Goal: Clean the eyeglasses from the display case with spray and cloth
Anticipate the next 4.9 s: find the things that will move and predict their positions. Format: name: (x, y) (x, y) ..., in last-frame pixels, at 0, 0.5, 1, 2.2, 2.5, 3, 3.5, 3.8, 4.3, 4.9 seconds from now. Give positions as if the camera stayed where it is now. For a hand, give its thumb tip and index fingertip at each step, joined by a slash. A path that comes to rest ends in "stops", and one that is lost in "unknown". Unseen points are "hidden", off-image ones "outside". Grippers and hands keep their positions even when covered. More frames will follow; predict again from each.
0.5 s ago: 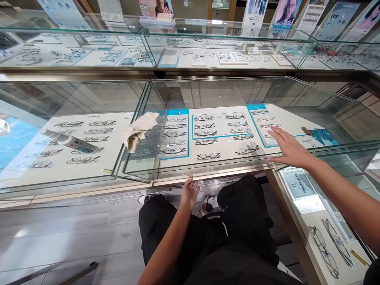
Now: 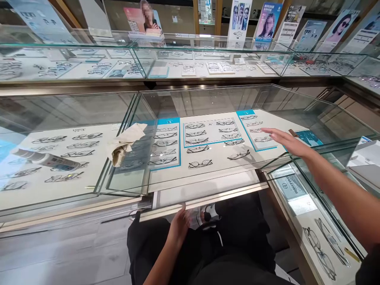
white display case drawer with glass front: (205, 192) (209, 200) stops
bunch of thin pinkish-framed eyeglasses: (260, 135) (260, 135) (260, 135) (262, 133) (262, 136) (249, 171) (268, 145) (260, 124) (261, 127) (255, 128)
right hand: (270, 137)/(260, 131) (274, 132)/(278, 124) (274, 133)/(277, 126) (273, 133)/(275, 125) (273, 133)/(276, 126) (273, 133)/(276, 127) (272, 133)/(276, 127) (271, 133)/(276, 126) (271, 132)/(275, 126) (266, 144)/(262, 145)

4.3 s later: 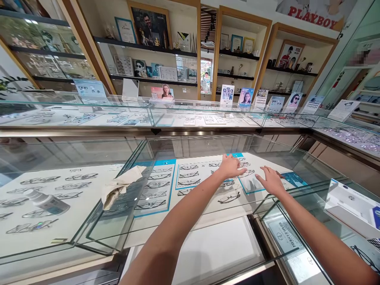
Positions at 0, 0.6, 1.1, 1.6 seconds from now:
left hand: (248, 171)/(238, 172) (188, 174)/(186, 178) (177, 168)/(175, 172) (177, 168)/(176, 170)
right hand: (257, 174)/(260, 168) (248, 185)/(245, 186) (190, 225)/(194, 225) (221, 160)/(223, 158)

